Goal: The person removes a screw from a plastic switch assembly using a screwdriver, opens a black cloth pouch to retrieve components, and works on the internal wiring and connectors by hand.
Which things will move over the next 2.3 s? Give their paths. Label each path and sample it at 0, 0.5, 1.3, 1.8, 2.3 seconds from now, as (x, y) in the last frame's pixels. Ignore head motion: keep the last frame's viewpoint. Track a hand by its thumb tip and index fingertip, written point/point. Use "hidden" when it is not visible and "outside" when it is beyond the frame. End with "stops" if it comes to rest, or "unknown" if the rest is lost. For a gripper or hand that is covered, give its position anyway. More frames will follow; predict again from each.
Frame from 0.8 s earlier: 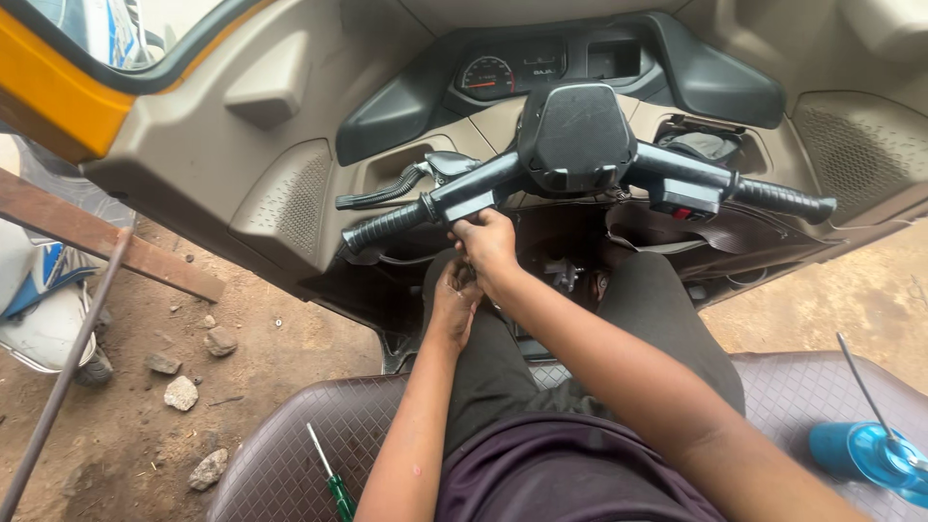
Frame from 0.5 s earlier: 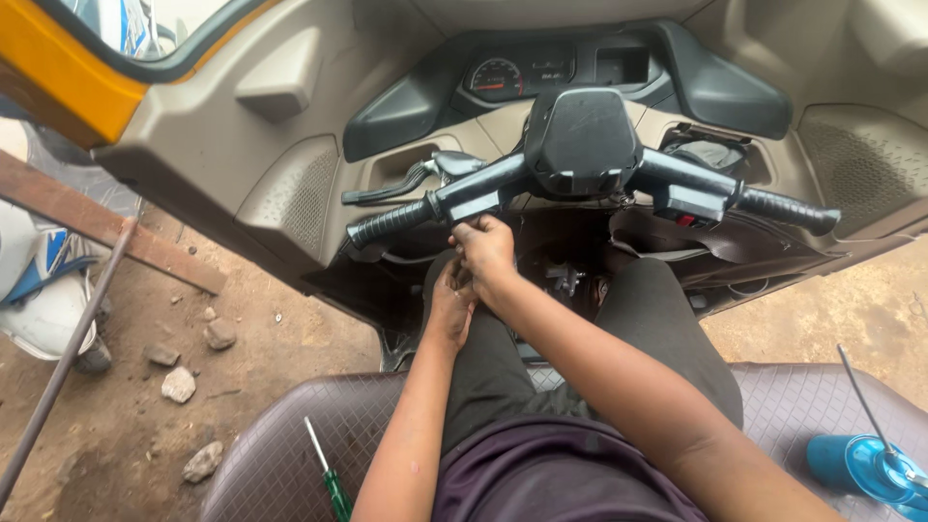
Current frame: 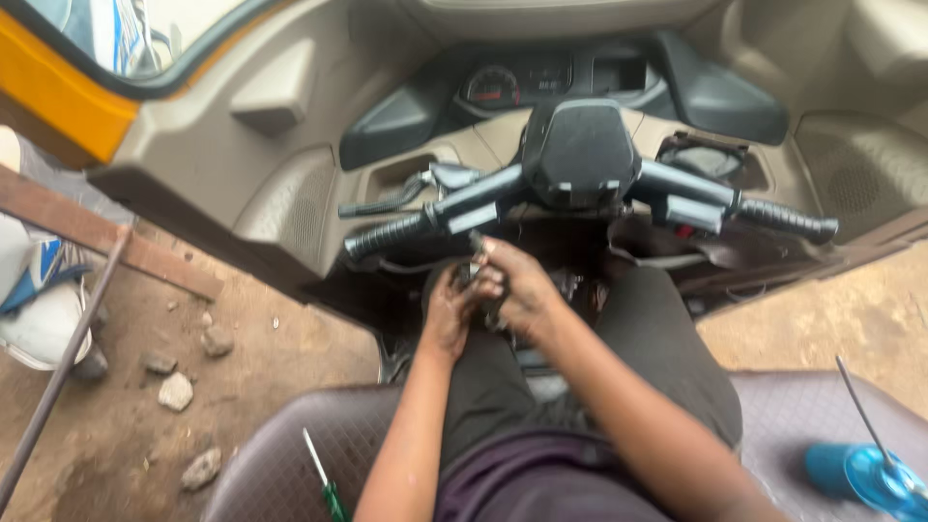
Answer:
black plastic switch assembly: (470, 276) (489, 267) stops
black cloth pouch: hidden hidden (604, 282) (615, 275) (574, 253)
left hand: (477, 282)/(471, 257) (485, 280)/(475, 254) (610, 337)/(573, 288) (618, 275)/(628, 283) (574, 243)/(582, 261)
right hand: (484, 249)/(479, 247) (535, 244)/(536, 259) (633, 236)/(620, 232) (671, 286)/(668, 263) unknown

